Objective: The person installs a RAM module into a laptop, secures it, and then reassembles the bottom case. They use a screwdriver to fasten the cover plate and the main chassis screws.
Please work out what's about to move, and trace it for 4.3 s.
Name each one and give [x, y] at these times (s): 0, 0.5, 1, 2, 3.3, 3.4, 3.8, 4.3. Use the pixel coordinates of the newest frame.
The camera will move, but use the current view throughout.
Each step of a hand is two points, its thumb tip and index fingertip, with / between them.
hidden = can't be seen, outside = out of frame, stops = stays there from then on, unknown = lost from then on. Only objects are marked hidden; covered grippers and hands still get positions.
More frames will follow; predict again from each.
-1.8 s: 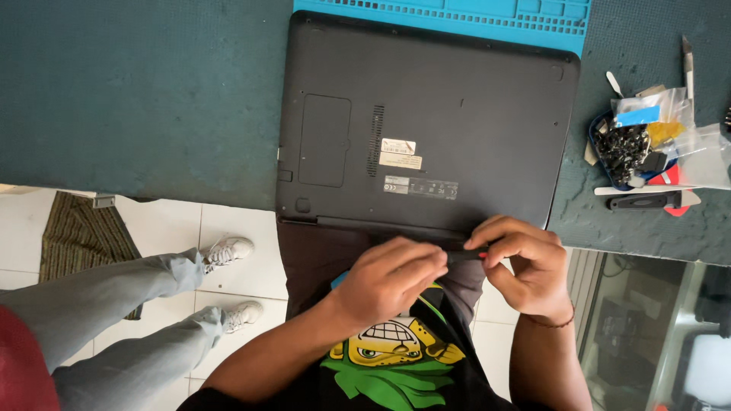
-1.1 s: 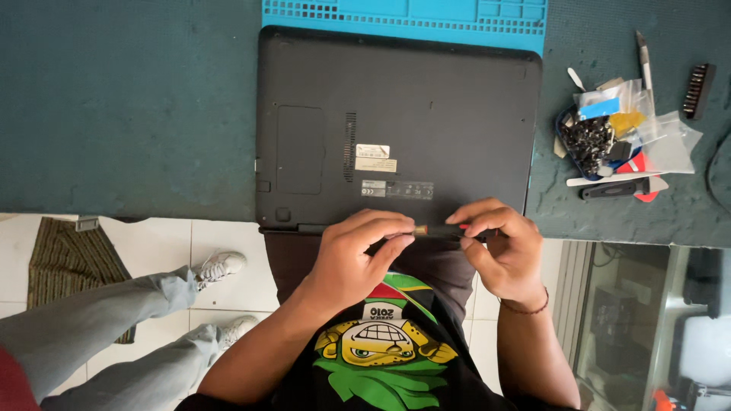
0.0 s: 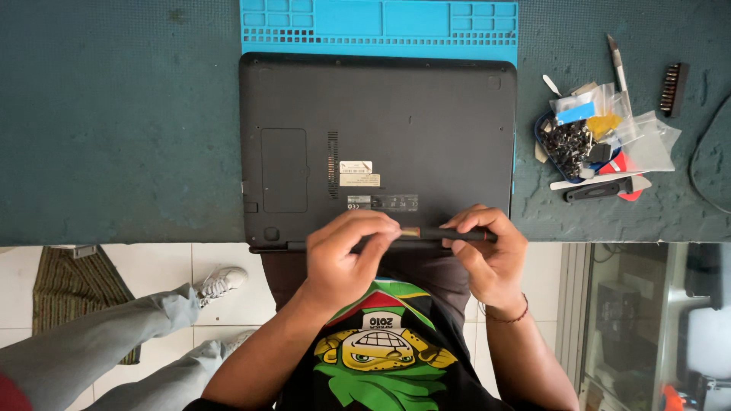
black and red screwdriver: [444, 233] [457, 231] [457, 231] [621, 87] [567, 21] [566, 20] [557, 22] [561, 32]
left hand: [396, 227]/[398, 230] [390, 226]/[389, 221] [393, 226]/[394, 222] [421, 160]/[440, 139] [465, 110]/[490, 74] [467, 109]/[492, 72] [465, 108]/[491, 72] [461, 111]/[491, 74]
right hand: [453, 238]/[463, 233] [472, 238]/[483, 231] [475, 238]/[485, 231] [600, 93]/[677, 71] [556, 28]/outside [552, 27]/outside [524, 31]/outside [537, 20]/[567, 23]

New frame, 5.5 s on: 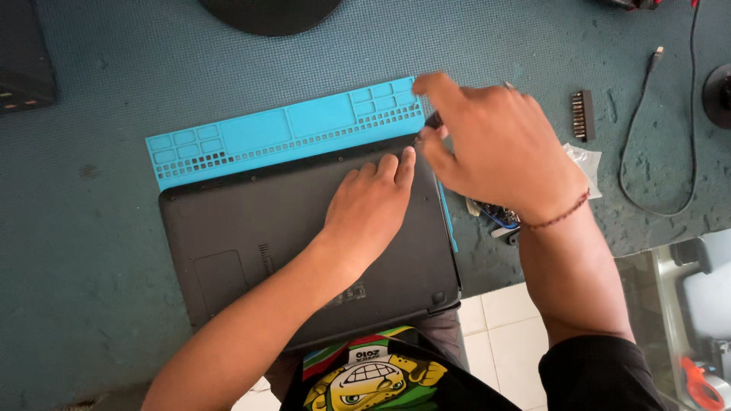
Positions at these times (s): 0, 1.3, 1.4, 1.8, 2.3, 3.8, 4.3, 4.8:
right hand: [438, 129]/[424, 91] [435, 134]/[453, 124] [424, 125]/[472, 128] [419, 133]/[466, 129] [418, 133]/[454, 109] [416, 119]/[468, 118] [422, 121]/[472, 124] [432, 137]/[442, 122]

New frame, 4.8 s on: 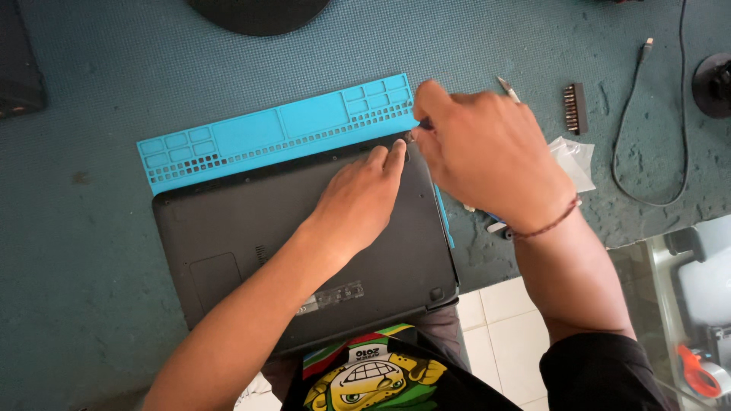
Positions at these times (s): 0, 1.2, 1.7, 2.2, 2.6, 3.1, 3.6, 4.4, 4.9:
left hand: [373, 187]/[399, 142] [372, 188]/[398, 143] [376, 186]/[398, 143] [354, 202]/[383, 190] [349, 204]/[364, 208] [363, 202]/[358, 213] [355, 210]/[359, 218] [369, 202]/[390, 181] [381, 190]/[386, 183]
right hand: [424, 133]/[434, 118] [421, 132]/[435, 121] [415, 121]/[460, 116] [415, 110]/[462, 110] [414, 117]/[459, 121] [426, 141]/[426, 109] [419, 128]/[459, 119] [433, 136]/[436, 113] [427, 133]/[431, 122]

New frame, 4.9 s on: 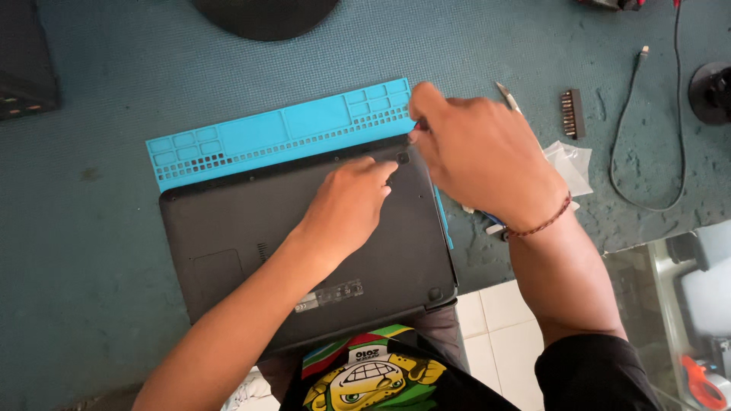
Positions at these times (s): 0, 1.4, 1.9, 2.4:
black and red screwdriver: [423, 124] [433, 117] stops
left hand: [381, 189]/[385, 183] [368, 195]/[376, 198] [368, 197]/[380, 193] [370, 194]/[377, 189]
right hand: [424, 131]/[428, 121] [417, 123]/[451, 112] [419, 125]/[451, 114] [410, 124]/[452, 120]

